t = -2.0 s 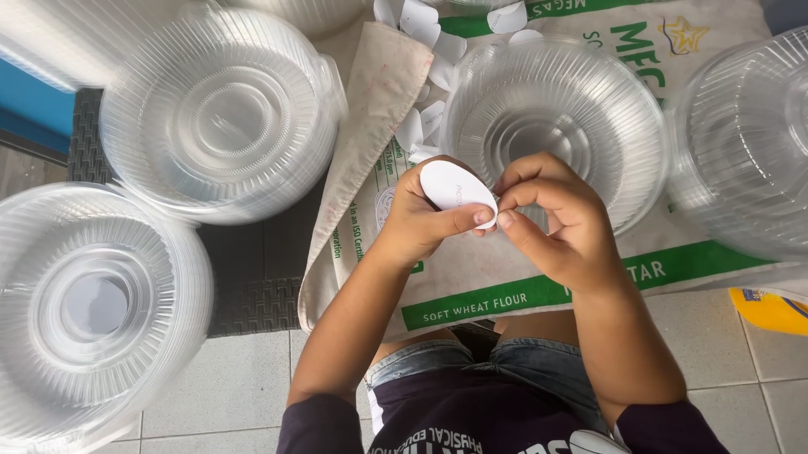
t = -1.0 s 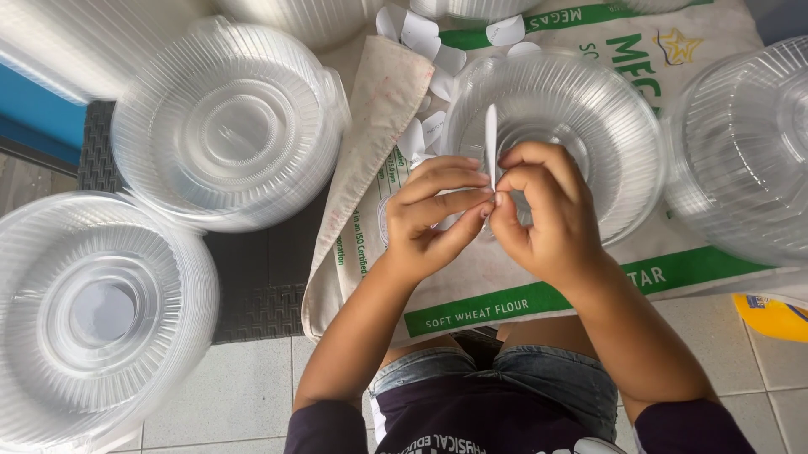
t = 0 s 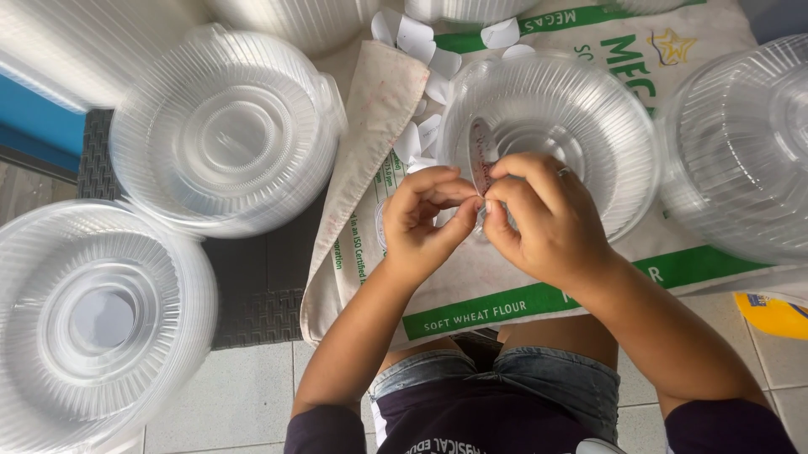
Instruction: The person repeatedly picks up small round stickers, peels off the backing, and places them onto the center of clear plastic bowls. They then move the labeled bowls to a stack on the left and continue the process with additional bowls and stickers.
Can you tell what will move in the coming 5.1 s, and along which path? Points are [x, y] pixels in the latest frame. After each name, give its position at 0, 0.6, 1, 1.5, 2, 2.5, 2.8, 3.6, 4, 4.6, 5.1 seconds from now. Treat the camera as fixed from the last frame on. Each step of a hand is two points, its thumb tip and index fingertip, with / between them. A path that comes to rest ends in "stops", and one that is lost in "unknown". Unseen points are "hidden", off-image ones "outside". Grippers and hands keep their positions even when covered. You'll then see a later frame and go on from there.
round Merry Christmas sticker: [481, 155] [505, 179] [630, 126] [638, 152] outside [794, 117] [777, 122] [780, 130] [649, 79] [503, 146] [405, 164]
white sticker backing paper: hidden [474, 182] [375, 20] hidden hidden hidden hidden hidden hidden hidden hidden
clear hinged plastic container: [757, 151] [757, 151] [757, 151] [757, 151] [757, 151] [757, 151] [757, 151] [764, 148] [742, 76] [510, 137] [453, 160]
left hand: [476, 203]/[457, 172] [474, 204]/[476, 203] [376, 59]/[393, 50] [397, 75]/[411, 68] [348, 144]/[355, 141] [348, 150]/[353, 147] [347, 156]/[355, 152] [351, 155]/[353, 137] [447, 195]/[456, 183] [468, 217]/[476, 173] [365, 341]/[378, 230]
right hand: [499, 197]/[495, 198] [522, 172]/[522, 169] [651, 134]/[651, 126] [659, 160]/[671, 157] outside [798, 126]/outside [785, 134]/[793, 88] outside outside [699, 227]/[688, 219] [670, 206]/[661, 208]

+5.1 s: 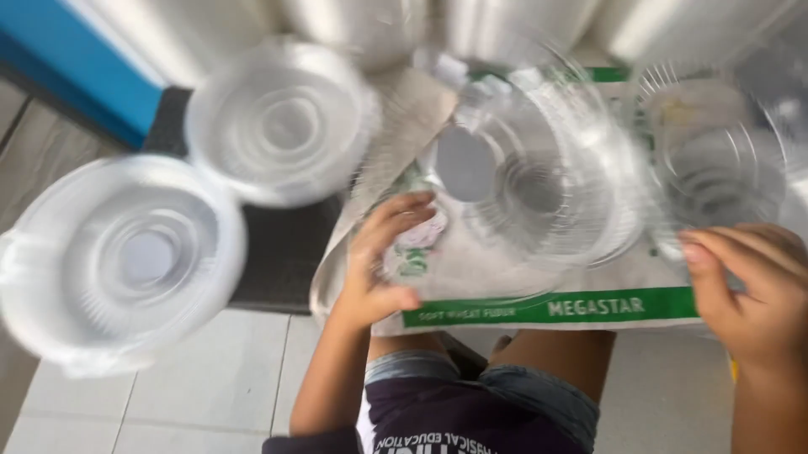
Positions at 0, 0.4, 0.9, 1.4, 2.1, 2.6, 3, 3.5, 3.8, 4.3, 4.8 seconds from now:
round Merry Christmas sticker: [465, 164] [120, 249] [148, 239] stops
clear hinged plastic container: [511, 164] [89, 244] [139, 244] stops
clear hinged plastic container: [539, 175] [539, 175] [539, 175] [539, 175] [545, 151] [649, 121] [734, 155] stops
round Merry Christmas sticker: hidden hidden hidden hidden [417, 196] [409, 194] [475, 168] [492, 188] [494, 193] [493, 200] [492, 203]
left hand: [415, 306]/[432, 217] [96, 362]/[109, 355] [130, 339]/[128, 306] [123, 309]/[76, 297] [417, 208]/[404, 173] [412, 192]/[416, 185] [493, 179]/[494, 143] [507, 206]/[515, 162] [505, 221]/[515, 177] [498, 225]/[515, 183] [502, 226]/[517, 175]
right hand: [697, 237]/[687, 239] [308, 189]/[306, 187] [294, 163]/[297, 166] [310, 160]/[298, 130] [497, 215]/[493, 210] [678, 209]/[673, 194] unknown

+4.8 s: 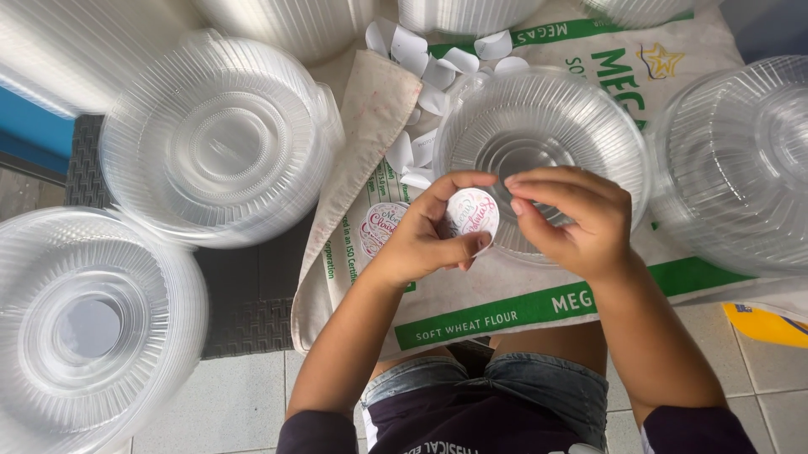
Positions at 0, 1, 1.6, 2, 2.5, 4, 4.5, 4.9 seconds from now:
round Merry Christmas sticker: [471, 218] [472, 216] [470, 215] [469, 215] [469, 215] [467, 217] [489, 187] [470, 187]
left hand: [485, 243]/[494, 183] [491, 243]/[494, 182] [489, 239]/[492, 184] [490, 242]/[492, 186] [489, 245]/[490, 192] [487, 242]/[490, 192] [454, 209]/[424, 181] [483, 225]/[471, 186]
right hand: [516, 195]/[511, 188] [498, 230]/[496, 227] [498, 224]/[497, 225] [497, 226]/[494, 227] [497, 226]/[494, 226] [494, 229]/[492, 231] [520, 202]/[522, 206] [478, 215]/[484, 218]

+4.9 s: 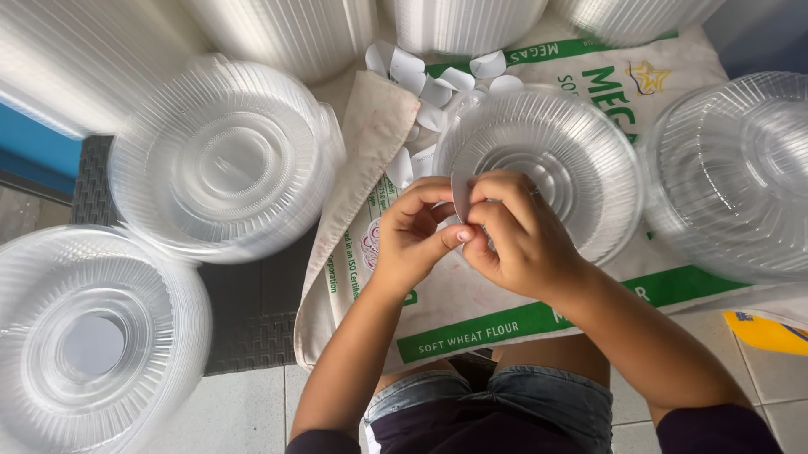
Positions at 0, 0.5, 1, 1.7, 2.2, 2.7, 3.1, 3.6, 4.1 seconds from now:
round Merry Christmas sticker: [461, 195] [439, 167] [394, 163] [452, 202] [514, 233] outside outside [796, 142] [775, 149]
white sticker backing paper: hidden [484, 117] [456, 84] hidden hidden hidden hidden hidden hidden
left hand: [474, 231]/[462, 195] [423, 188]/[420, 198] [373, 166]/[392, 159] [455, 203]/[432, 157] [480, 258]/[475, 231] [449, 215]/[445, 195] [441, 207]/[439, 192] [445, 207]/[445, 197] [445, 209]/[446, 199]
right hand: [469, 222]/[474, 224] [525, 107]/[527, 101] [485, 98]/[451, 76] [467, 204]/[461, 199] [519, 227]/[511, 216] outside [806, 152]/outside [793, 159]/[803, 109] [784, 169]/[770, 121]

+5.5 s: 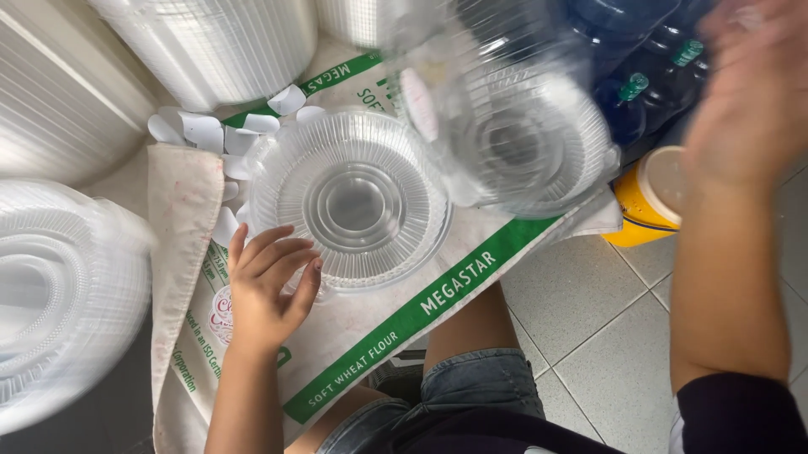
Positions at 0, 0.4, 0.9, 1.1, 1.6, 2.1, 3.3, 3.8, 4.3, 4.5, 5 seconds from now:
clear hinged plastic container: [486, 88] [341, 189] [336, 191] [341, 198] [241, 236] outside outside stops
round Merry Christmas sticker: [418, 103] [344, 194] [339, 195] [346, 200] [200, 267] outside outside stops
clear hinged plastic container: [347, 202] [347, 202] [347, 202] [347, 202] [347, 202] [347, 202] [347, 202] [347, 202] [331, 185] [321, 180] [326, 166]
round Merry Christmas sticker: hidden hidden hidden hidden hidden hidden hidden [214, 290] [210, 301] [206, 300] [238, 310]
left hand: [315, 261]/[317, 264] [318, 271]/[314, 259] [311, 276]/[309, 242] [314, 278]/[311, 242] outside/[163, 362] outside outside [230, 310]/[189, 285] [205, 300]/[185, 281] [191, 289]/[185, 283] [309, 306]/[306, 317]
right hand: [684, 50]/[704, 31] [505, 204]/[499, 202] [509, 195]/[503, 201] [515, 194]/[509, 199] [452, 225]/[453, 222] [8, 379]/[20, 373] [51, 366]/outside [315, 281]/[316, 280] [324, 263]/[328, 272] [310, 251]/[312, 263] [320, 237]/[320, 255]

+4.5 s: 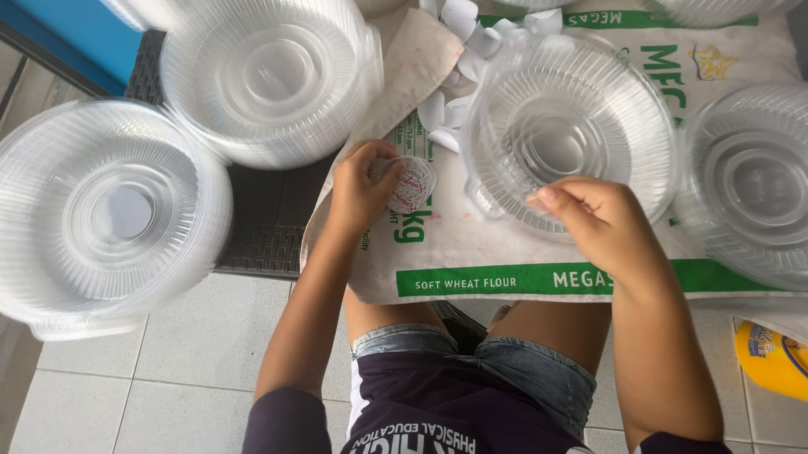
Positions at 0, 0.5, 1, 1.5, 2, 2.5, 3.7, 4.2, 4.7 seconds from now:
clear hinged plastic container: [571, 130] [579, 120] [711, 131] outside outside stops
round Merry Christmas sticker: [404, 179] [442, 204] [498, 241] [575, 151] [553, 118] [544, 121] [540, 133] stops
left hand: [400, 163]/[398, 155] [526, 240]/[514, 249] [511, 244]/[503, 244] [580, 165]/[572, 105] [570, 136]/[565, 124] [560, 145]/[553, 133] [561, 148]/[551, 141] stops
right hand: [540, 192]/[528, 204] [570, 184]/[550, 201] outside/[763, 210] outside [606, 122]/[582, 113] [581, 131]/[571, 125] [578, 143]/[572, 143] [577, 142]/[573, 146] [580, 138]/[579, 149]

